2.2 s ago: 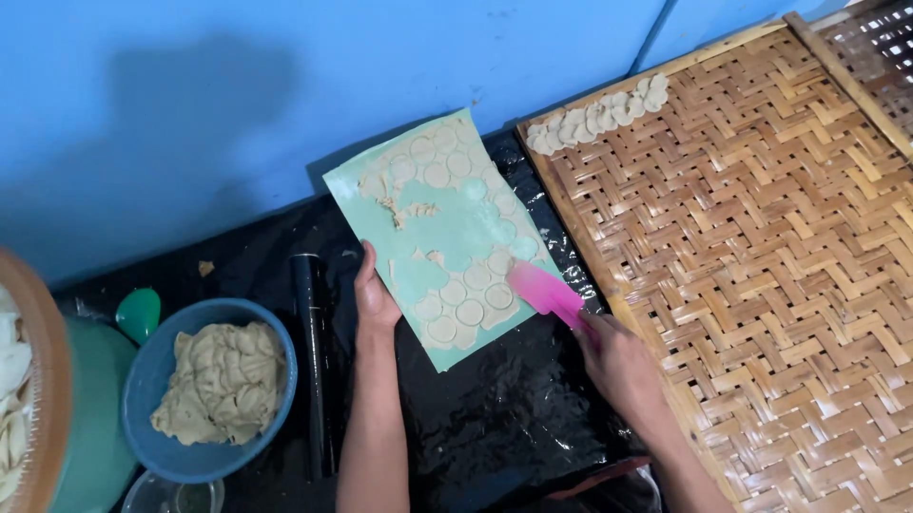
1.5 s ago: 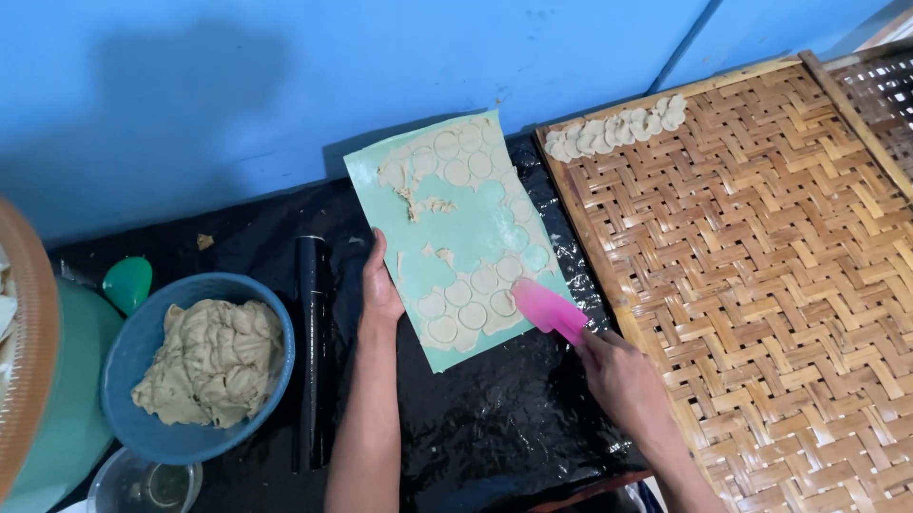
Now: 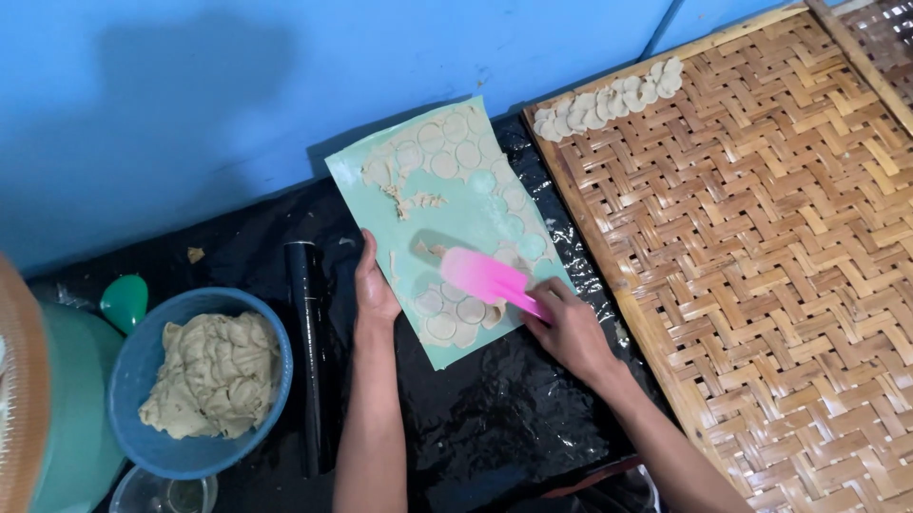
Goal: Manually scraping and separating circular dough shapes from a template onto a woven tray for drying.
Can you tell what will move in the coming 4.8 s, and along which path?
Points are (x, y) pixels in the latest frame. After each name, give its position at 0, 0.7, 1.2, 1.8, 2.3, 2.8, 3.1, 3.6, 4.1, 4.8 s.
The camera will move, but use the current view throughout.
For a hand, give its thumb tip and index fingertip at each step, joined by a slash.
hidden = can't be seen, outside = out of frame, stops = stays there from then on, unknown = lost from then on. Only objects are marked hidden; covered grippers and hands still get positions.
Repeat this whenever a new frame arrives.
pink plastic spatula: (491, 281) (489, 229) (465, 193) (467, 180) (459, 186) (470, 179) (490, 176) (542, 191) (580, 250) (572, 253)
round dough slice: (494, 311) (501, 271) (488, 234) (489, 215) (482, 233) (487, 224) (502, 225) (530, 227) stops
right hand: (524, 314)/(529, 297) (521, 270)/(514, 264) (492, 232)/(494, 226) (503, 215)/(500, 204) (489, 227)/(490, 222) (490, 216)/(496, 211) (509, 210)/(521, 196) (568, 222)/(572, 216) (593, 285)/(603, 275) (589, 288)/(592, 279)

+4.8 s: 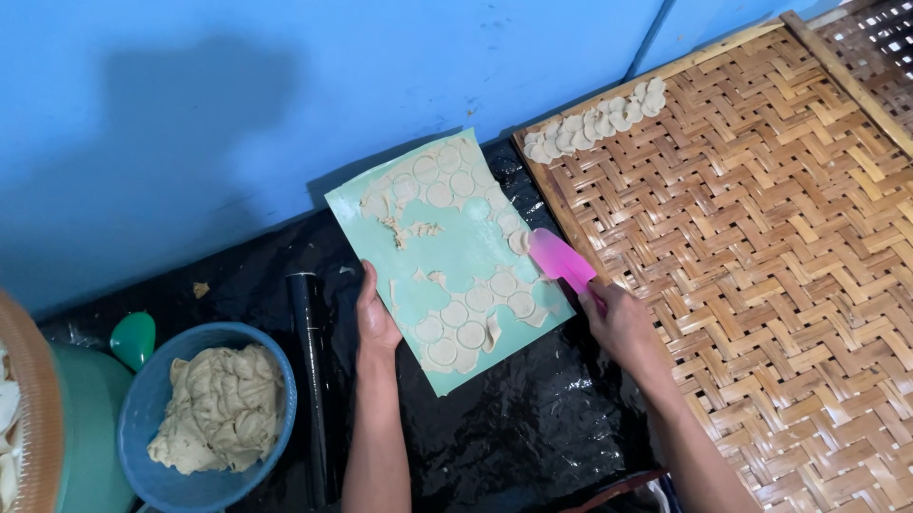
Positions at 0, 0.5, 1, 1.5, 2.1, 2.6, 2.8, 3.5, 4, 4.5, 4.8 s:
pink plastic spatula: (565, 264) (543, 264) (596, 200) (593, 182) (561, 298) (573, 311) (565, 310) (567, 283) (606, 185) (603, 174) (612, 207)
round dough slice: (519, 242) (500, 245) (560, 172) (553, 162) stops
round dough slice: (522, 304) (522, 304) (522, 304) (522, 304) (522, 304) (522, 304) (517, 302) (527, 265) (573, 158) (565, 163) (565, 163)
left hand: (364, 263)/(392, 245) (365, 261)/(394, 245) (368, 262)/(397, 243) (368, 262)/(395, 246) (359, 269)/(389, 248) (360, 269)/(389, 250) (359, 269)/(390, 250) (360, 267)/(389, 247) (364, 263)/(393, 244) (389, 273)/(396, 251) (401, 281)/(404, 249)
right hand: (584, 298)/(587, 289) (567, 294)/(570, 283) (610, 235)/(617, 228) (604, 210)/(609, 203) (591, 334)/(596, 319) (596, 340)/(604, 335) (589, 338)/(593, 330) (595, 320)/(595, 311) (619, 218)/(624, 210) (626, 210)/(629, 190) (633, 249)/(636, 224)

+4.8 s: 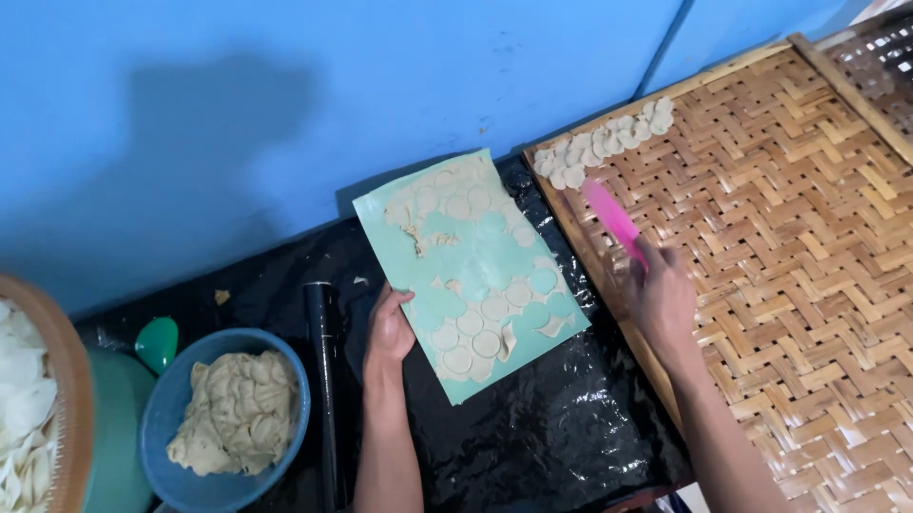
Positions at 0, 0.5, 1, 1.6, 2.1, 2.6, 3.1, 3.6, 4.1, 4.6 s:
pink plastic spatula: (615, 221) (556, 317) (542, 337) (554, 300) (546, 278) (557, 300) (556, 292) (542, 299) (607, 229) (619, 186)
mint green template sheet with dough cutouts: (471, 274) (452, 265) stops
round dough slice: (518, 294) (518, 294) (518, 294) (518, 294) (518, 294) (518, 294) (518, 294) (501, 282) (572, 202) (576, 169)
left hand: (407, 294)/(410, 262) (377, 282)/(398, 265) stops
right hand: (637, 262)/(639, 238) (591, 355)/(594, 332) (583, 374)/(581, 353) (577, 336)/(581, 318) (575, 312)/(574, 292) (583, 334)/(586, 317) (580, 328)/(581, 312) (574, 331)/(573, 316) (623, 270)/(627, 259) (630, 214)/(639, 208)

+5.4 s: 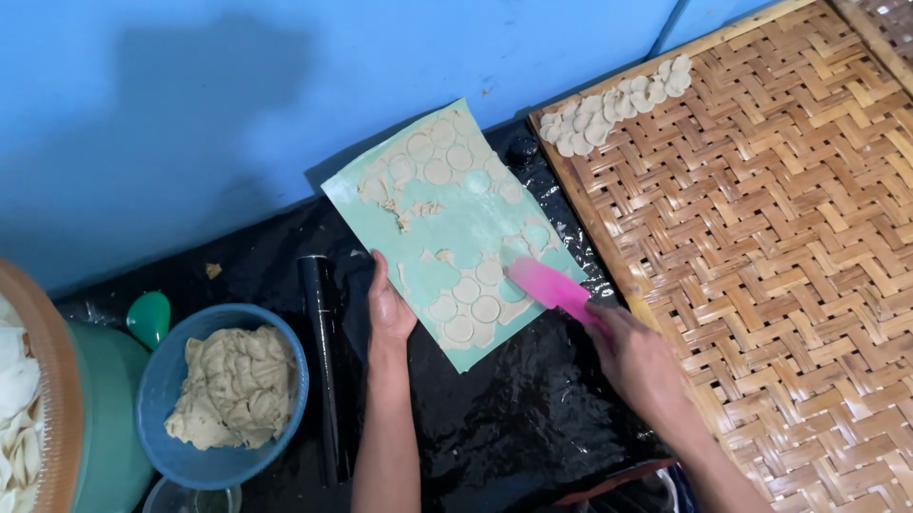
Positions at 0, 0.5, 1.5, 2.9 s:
pink plastic spatula: (553, 289) (540, 294) (543, 265) (554, 277)
right hand: (589, 329)/(590, 308) (582, 330)/(579, 316) (577, 301)/(576, 286) (580, 309)/(586, 295)

